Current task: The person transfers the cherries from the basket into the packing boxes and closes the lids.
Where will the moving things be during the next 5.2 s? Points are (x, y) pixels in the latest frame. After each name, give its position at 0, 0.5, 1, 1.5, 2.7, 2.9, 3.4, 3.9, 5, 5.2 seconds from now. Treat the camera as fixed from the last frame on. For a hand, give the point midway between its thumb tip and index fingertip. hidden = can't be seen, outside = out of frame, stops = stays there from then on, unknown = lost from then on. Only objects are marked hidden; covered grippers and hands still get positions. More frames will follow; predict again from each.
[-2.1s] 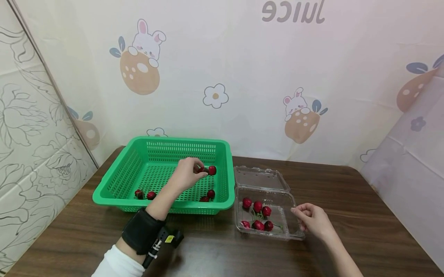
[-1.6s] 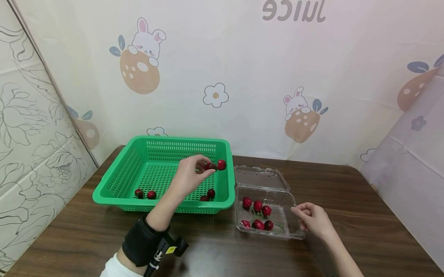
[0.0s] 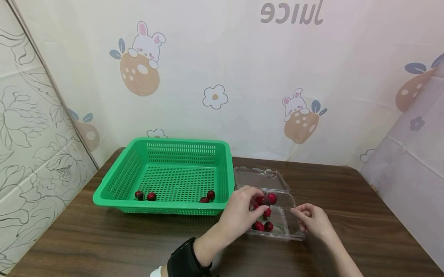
bunch of red cherries: (266, 200) (272, 204) (275, 204) (280, 209) (285, 207) (285, 207) hidden hidden (275, 214) (275, 214)
left hand: (274, 205) (280, 209) (283, 209) (287, 214) (295, 224) (294, 225) (296, 222) (289, 211) (243, 180) (233, 181)

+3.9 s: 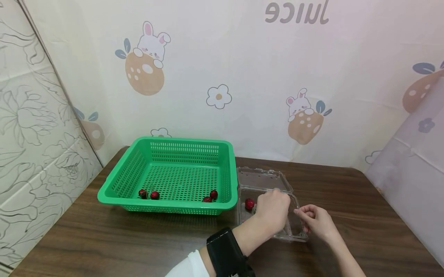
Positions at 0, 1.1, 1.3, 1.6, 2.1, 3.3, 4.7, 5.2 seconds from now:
bunch of red cherries: (211, 197) (211, 197) (211, 197) (211, 197) (211, 197) (214, 197) (214, 195) (213, 187)
left hand: (292, 212) (246, 180) (236, 181) (225, 186) (221, 191) (219, 197) (218, 194) (217, 192)

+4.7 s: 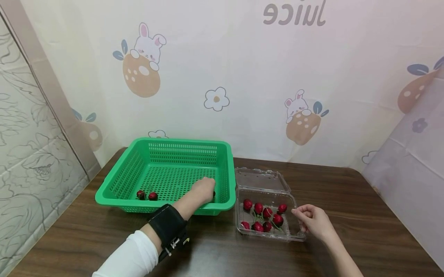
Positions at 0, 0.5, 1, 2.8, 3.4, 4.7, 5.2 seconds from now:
bunch of red cherries: (214, 195) (212, 186) (211, 177) (255, 194) (260, 200) (260, 207) (262, 207)
left hand: (218, 194) (217, 191) (216, 181) (264, 196) (266, 203) (262, 214) (262, 218)

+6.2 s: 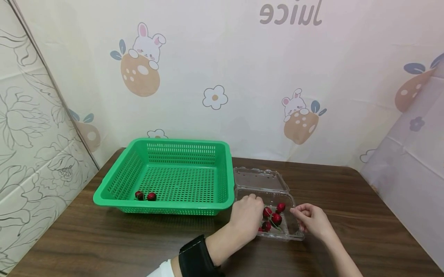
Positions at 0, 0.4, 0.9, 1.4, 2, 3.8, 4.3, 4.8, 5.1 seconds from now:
left hand: (267, 214) (264, 207) (248, 193) (226, 186) (200, 190) unknown

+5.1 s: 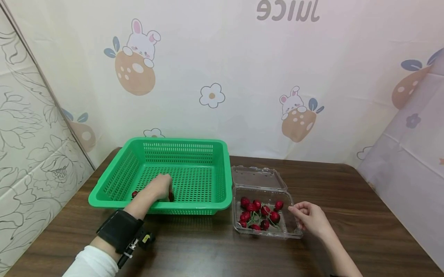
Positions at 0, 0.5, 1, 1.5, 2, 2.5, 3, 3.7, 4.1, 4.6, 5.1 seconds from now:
bunch of red cherries: (171, 196) (172, 189) (177, 184) (183, 180) (195, 178) (214, 184) (240, 194) (262, 209) (268, 211) (273, 215) (277, 220)
left hand: (175, 200) (179, 193) (183, 189) (191, 183) (204, 182) (223, 188) (250, 197) (273, 213) (278, 215) (282, 218) (283, 223)

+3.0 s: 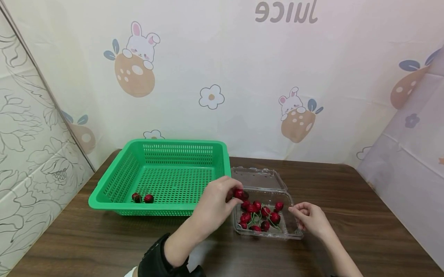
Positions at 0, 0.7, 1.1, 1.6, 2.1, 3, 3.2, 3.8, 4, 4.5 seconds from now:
bunch of red cherries: (239, 195) (262, 209) (268, 212) (273, 215) (277, 221) (278, 229) (279, 229) (276, 228) (274, 227) (272, 227)
left hand: (250, 198) (273, 213) (278, 215) (282, 219) (283, 223) (285, 227) (284, 228) (288, 227) (292, 226) (283, 214)

